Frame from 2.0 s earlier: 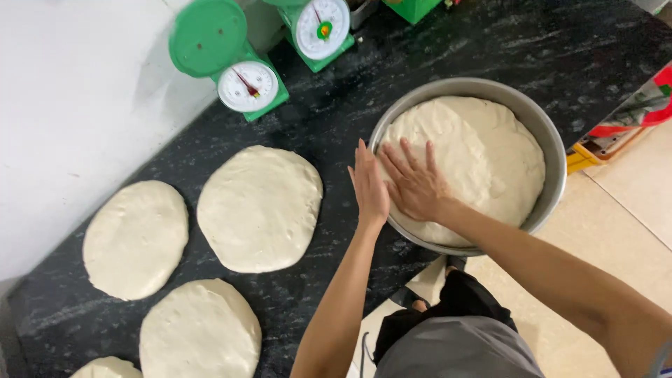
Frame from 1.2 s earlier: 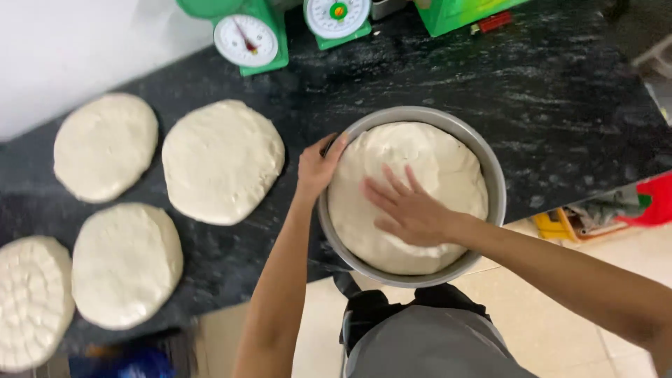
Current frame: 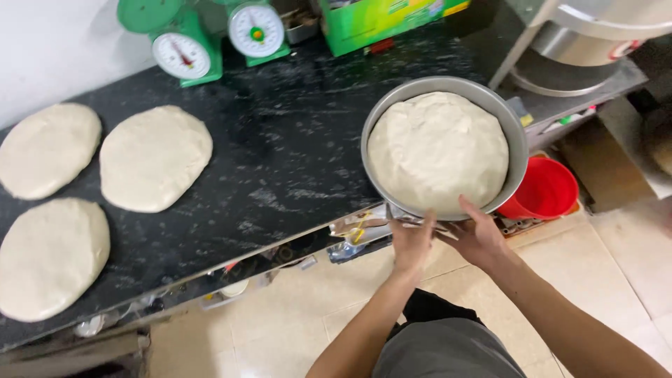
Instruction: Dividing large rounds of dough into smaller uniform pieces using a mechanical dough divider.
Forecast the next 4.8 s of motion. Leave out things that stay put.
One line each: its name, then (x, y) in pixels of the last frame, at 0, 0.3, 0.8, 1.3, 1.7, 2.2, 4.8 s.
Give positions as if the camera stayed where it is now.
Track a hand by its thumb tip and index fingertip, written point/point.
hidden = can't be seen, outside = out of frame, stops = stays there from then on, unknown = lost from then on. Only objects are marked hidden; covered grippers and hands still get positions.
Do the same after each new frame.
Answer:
round metal pan: (444, 148) (500, 150) (658, 128) (631, 98) (578, 69) (587, 71) (587, 71)
large dough round: (438, 153) (484, 157) (621, 143) (600, 114) hidden hidden hidden
left hand: (423, 210)/(403, 210) (434, 182)/(431, 187) (564, 160)/(557, 162) (552, 121)/(533, 129) (497, 96)/(473, 85) (504, 98)/(479, 86) (493, 121)/(460, 91)
right hand: (461, 197)/(450, 197) (524, 207)/(515, 209) outside/(665, 196) (644, 150)/(627, 155) (633, 57)/(584, 60) (538, 149)/(533, 145) outside

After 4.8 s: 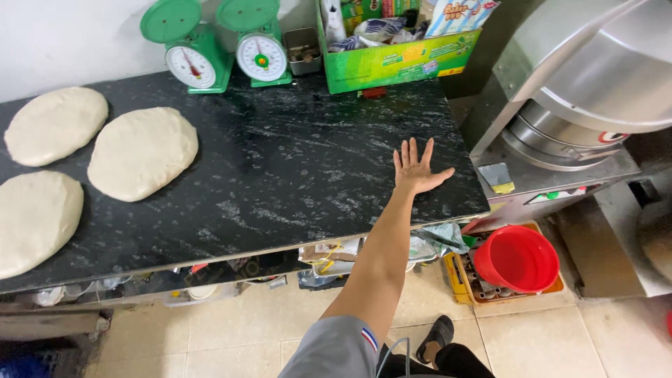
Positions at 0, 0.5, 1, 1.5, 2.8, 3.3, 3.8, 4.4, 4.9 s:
round metal pan: (556, 142) (556, 142) (556, 142) (551, 152) (617, 162) (651, 233) (303, 223) (31, 206) outside
large dough round: hidden hidden hidden hidden (570, 176) (604, 252) (322, 209) (89, 195) outside
left hand: (453, 173)/(430, 139) (447, 171)/(423, 140) (453, 168)/(416, 149) (454, 163)/(420, 148) (517, 168)/(505, 180) (546, 207)/(528, 208) (229, 256)/(249, 250) outside/(44, 264) outside
right hand: (655, 172)/(654, 190) (647, 196)/(646, 209) (580, 171)/(564, 176) (579, 162)/(548, 166) (599, 218)/(591, 219) outside unknown

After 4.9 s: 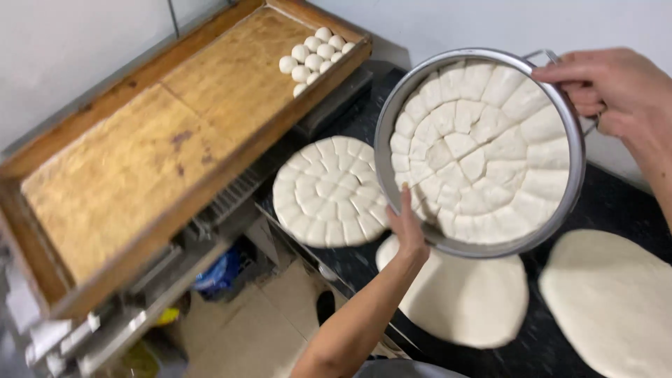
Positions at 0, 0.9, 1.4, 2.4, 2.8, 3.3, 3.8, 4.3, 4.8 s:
round metal pan: (480, 153) (426, 118) (432, 75) outside outside outside outside outside outside
large dough round: (479, 153) (422, 126) (400, 116) stops
large dough round: (457, 289) (457, 289) (457, 289) (457, 289) (457, 289) (457, 289) (450, 264) (449, 260) (447, 274)
left hand: (406, 189)/(392, 198) (378, 124)/(397, 120) (358, 133)/(369, 140) (624, 362)/(637, 334) outside (445, 213)/(438, 198) (445, 216)/(434, 213) (428, 241)/(417, 226) (414, 254)/(413, 243)
right hand: (543, 73)/(553, 84) (377, 130)/(384, 125) (402, 90)/(415, 85) outside outside outside (472, 225)/(478, 221) (475, 246)/(473, 235) (478, 284)/(470, 255)

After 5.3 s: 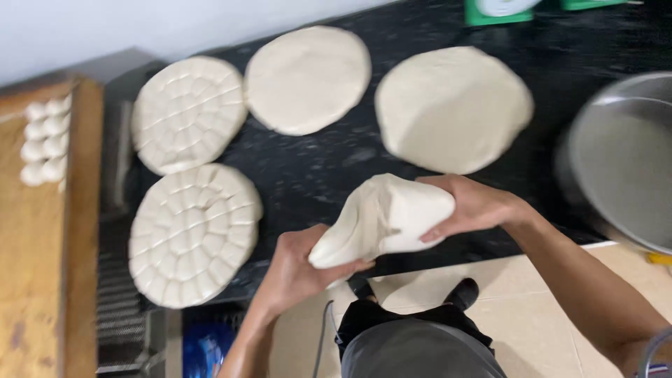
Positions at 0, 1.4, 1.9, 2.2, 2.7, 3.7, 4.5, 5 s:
round metal pan: (630, 163) (630, 163) (630, 163) (630, 163) (630, 163) outside outside outside
large dough round: (380, 220) (655, 169) (664, 170) (664, 170) (664, 170) (665, 175) (662, 171) (660, 171)
left hand: (362, 263)/(348, 242) (628, 179)/(604, 146) (627, 197)/(593, 167) (629, 154)/(593, 129) (623, 153)/(594, 122) (612, 125)/(606, 104) (592, 141)/(564, 121) (617, 168)/(563, 168)
right hand: (427, 242)/(404, 198) outside (599, 155)/(590, 119) (625, 124)/(589, 105) (644, 121)/(619, 98) (606, 165)/(598, 129) (575, 216)/(559, 184) (583, 179)/(558, 147)

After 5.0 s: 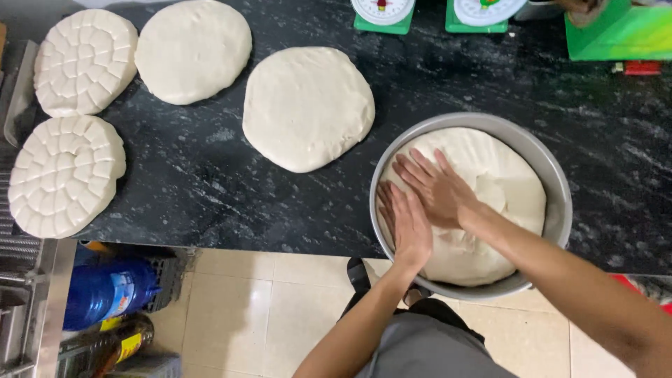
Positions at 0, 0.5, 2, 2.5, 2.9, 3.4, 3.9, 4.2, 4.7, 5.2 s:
left hand: (411, 195)/(393, 185) (427, 196)/(409, 169) (440, 138)/(439, 105) (460, 210)/(458, 172) (461, 199)/(466, 165) (468, 200)/(481, 173) (440, 143)/(434, 119) (448, 224)/(438, 183) (473, 195)/(480, 164) (503, 192)/(526, 169)
right hand: (408, 200)/(396, 165) (420, 185)/(411, 149) (559, 213)/(581, 196) (520, 154)/(523, 125) (464, 190)/(479, 153) (487, 201)/(507, 174) (559, 229)/(578, 210) (534, 153)/(552, 123) (474, 195)/(497, 161) (506, 198)/(531, 179)

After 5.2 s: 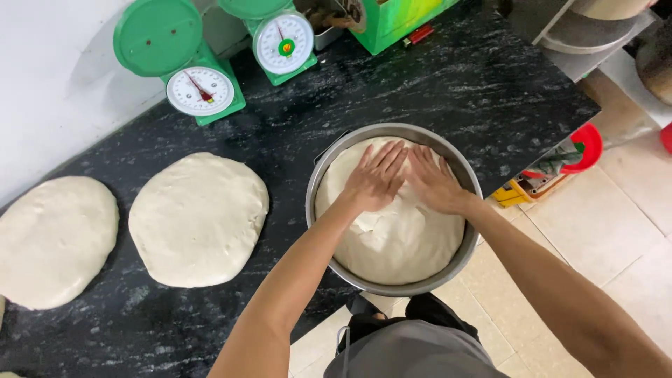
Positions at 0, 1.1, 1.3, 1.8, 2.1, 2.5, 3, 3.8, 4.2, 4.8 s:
round metal pan: (394, 209) (394, 209) (394, 209) (394, 209) (394, 209) (394, 209) (394, 209) (394, 209) (389, 204) (504, 124)
large dough round: (391, 210) (391, 210) (391, 210) (391, 210) (391, 210) (391, 210) (391, 210) (391, 210) (388, 207) (499, 132)
left hand: (400, 176)/(403, 148) (387, 183)/(389, 154) (386, 206)/(387, 176) (371, 238)/(363, 203) (371, 233)/(361, 202) (373, 233)/(362, 201) (373, 231)/(363, 203) (335, 222)/(314, 199) (317, 233)/(320, 238) (516, 221)/(512, 211)
right hand: (406, 178)/(413, 151) (404, 174)/(416, 144) (397, 182)/(414, 154) (372, 231)/(372, 192) (393, 241)/(395, 202) (405, 248)/(404, 213) (397, 215)/(398, 211) (403, 206)/(397, 202) (458, 152)/(448, 135) (540, 179)/(511, 185)

